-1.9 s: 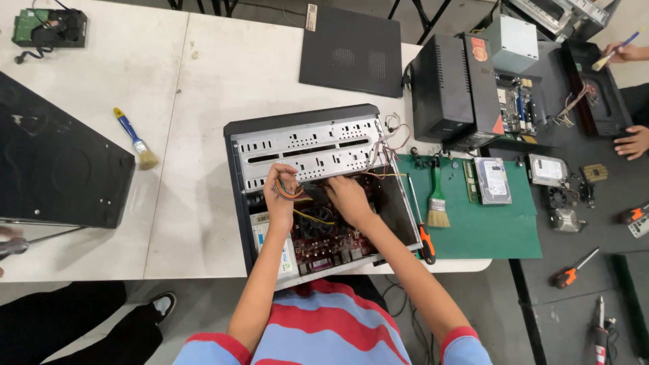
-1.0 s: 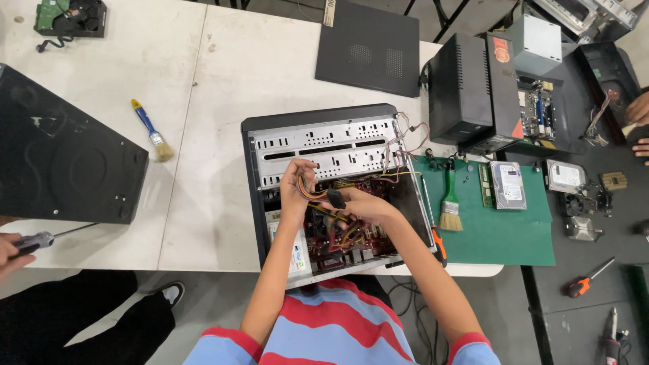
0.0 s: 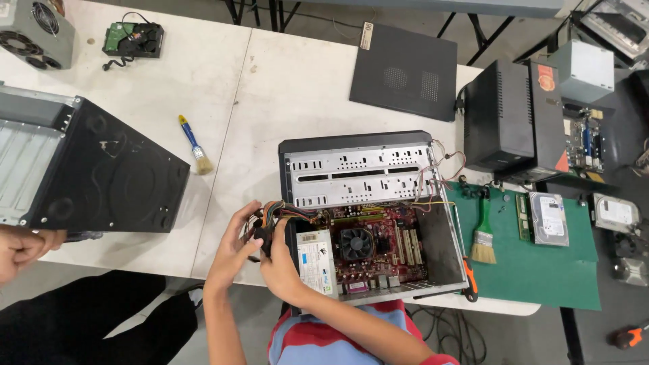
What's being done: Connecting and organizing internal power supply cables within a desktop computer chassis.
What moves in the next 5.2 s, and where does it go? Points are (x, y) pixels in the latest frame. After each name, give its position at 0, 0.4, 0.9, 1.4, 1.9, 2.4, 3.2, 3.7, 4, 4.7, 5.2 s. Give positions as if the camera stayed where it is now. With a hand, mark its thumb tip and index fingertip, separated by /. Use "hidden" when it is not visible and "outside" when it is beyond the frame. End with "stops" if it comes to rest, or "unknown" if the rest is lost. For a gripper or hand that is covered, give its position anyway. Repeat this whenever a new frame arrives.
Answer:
multicolored power supply cable bundle: (268, 222) (267, 221) (276, 219) (276, 225) (281, 232) stops
green-handled paintbrush: (484, 228) (484, 228) (484, 228) (484, 228) (484, 228) (477, 226) (461, 226) (487, 199) (484, 208) (529, 237) (535, 268)
thin front-panel wire bundle: (435, 174) (435, 174) (435, 174) (435, 174) (435, 174) (435, 174) (428, 211) (424, 215) (421, 226) (430, 233) (435, 226)
long orange-handled screwdriver: (464, 260) (464, 260) (464, 260) (464, 260) (464, 260) (464, 260) (464, 260) (529, 242) (646, 193) stops
left hand: (262, 237)/(258, 205) (274, 237)/(269, 200) (253, 230)/(274, 211) (269, 234)/(262, 209) (281, 259)/(247, 232) (405, 237)/(401, 203) (401, 224)/(416, 221) (415, 228)/(415, 232) (417, 237)/(421, 239) (431, 242)/(428, 232) (434, 219)/(436, 234)
right hand: (262, 247)/(282, 210) (251, 251)/(268, 208) (258, 260)/(283, 214) (407, 285)/(394, 269) (499, 259)/(498, 250) (461, 245)/(488, 237) (433, 226)/(444, 210) (455, 201)/(465, 191) (456, 209)/(465, 200) (486, 228)/(504, 217) (485, 254)/(505, 240)

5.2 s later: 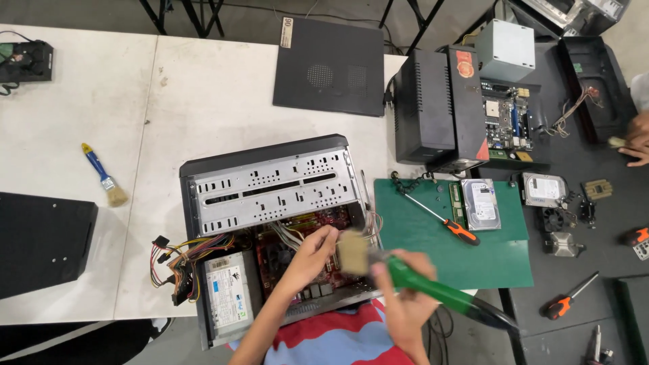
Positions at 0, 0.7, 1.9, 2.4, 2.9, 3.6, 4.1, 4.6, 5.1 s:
green-handled paintbrush: (416, 280) (436, 243) (533, 284) (471, 331) (492, 323) (492, 316) (426, 252) (405, 251) (405, 251)
thin front-panel wire bundle: (330, 241) (332, 232) (370, 260) (377, 268) (371, 284) (388, 278) (342, 257) (345, 250) (358, 246)
left hand: (337, 231)/(344, 244) (313, 236)/(318, 212) (388, 275)/(353, 274) (386, 282)/(371, 296) (410, 298)/(381, 302) (394, 293)/(382, 300) (347, 270)/(359, 285) (345, 250)/(358, 282) (362, 255)/(351, 273)
right hand: (377, 266)/(395, 250) (412, 230)/(427, 220) (484, 261)/(516, 263) (426, 298)/(451, 285) (452, 297)/(484, 296) (456, 298)/(482, 278) (420, 259)/(436, 241) (410, 232)/(414, 222) (363, 242)/(371, 218)

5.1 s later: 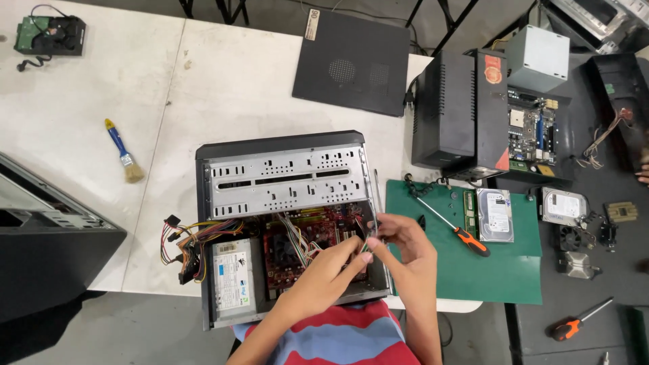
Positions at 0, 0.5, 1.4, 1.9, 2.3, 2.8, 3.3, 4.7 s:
thin front-panel wire bundle: (365, 243) (360, 235) (353, 226) (334, 228) (336, 224) (350, 220) (336, 200) (333, 234)
left hand: (369, 253)/(356, 270) (355, 256)/(369, 235) (334, 240)/(335, 236) (281, 197)/(287, 198) (275, 210)/(285, 198) (327, 223)/(339, 205) (334, 200)/(344, 189) (312, 226)/(298, 247)
right hand: (371, 240)/(381, 217) (401, 223)/(408, 199) (349, 230)/(359, 223) (358, 237)/(357, 221) (388, 221)/(394, 217) (388, 213)/(390, 204) (318, 241)/(372, 198) (402, 258)/(391, 239)

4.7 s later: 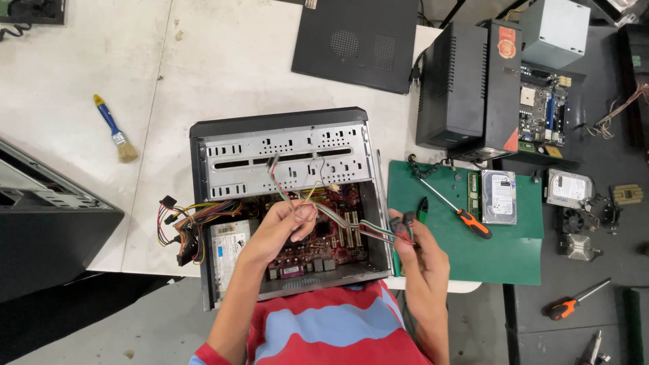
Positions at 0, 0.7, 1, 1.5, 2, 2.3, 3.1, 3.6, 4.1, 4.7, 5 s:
thin front-panel wire bundle: (335, 215) (325, 218) (333, 222) (337, 225) (332, 233) (339, 227) (321, 204) (321, 191) (318, 190) (321, 188) (324, 185)
left hand: (312, 207)/(297, 228) (355, 230)/(335, 222) (363, 240)/(352, 225) (349, 237)/(328, 233) (329, 211)/(342, 216) (344, 223)/(350, 217) (314, 206)/(313, 207) (315, 194)/(311, 193) (315, 193)/(310, 190) stops
right hand: (405, 240)/(395, 221) (362, 214)/(350, 241) (364, 214)/(357, 211) (347, 242)/(350, 227) (365, 235)/(361, 232) (347, 233)/(347, 232) (368, 202)/(367, 205) (363, 195)/(363, 198) (387, 201)/(387, 200) (369, 188)/(371, 182) (369, 190)/(372, 182)

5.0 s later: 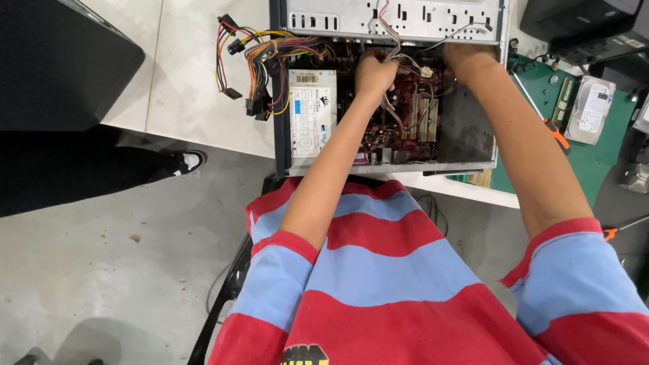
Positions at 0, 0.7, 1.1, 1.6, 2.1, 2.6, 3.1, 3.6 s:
left hand: (392, 64)/(380, 61) (395, 62)/(383, 56) (395, 64)/(385, 60) (395, 63)/(387, 62) (395, 60)/(389, 55) stops
right hand: (453, 76)/(458, 66) (458, 67)/(446, 67) (457, 66)/(446, 64) (455, 66)/(447, 61) (455, 66)/(447, 63) (462, 69)/(449, 58) (462, 70)/(445, 64) (450, 75)/(436, 74)

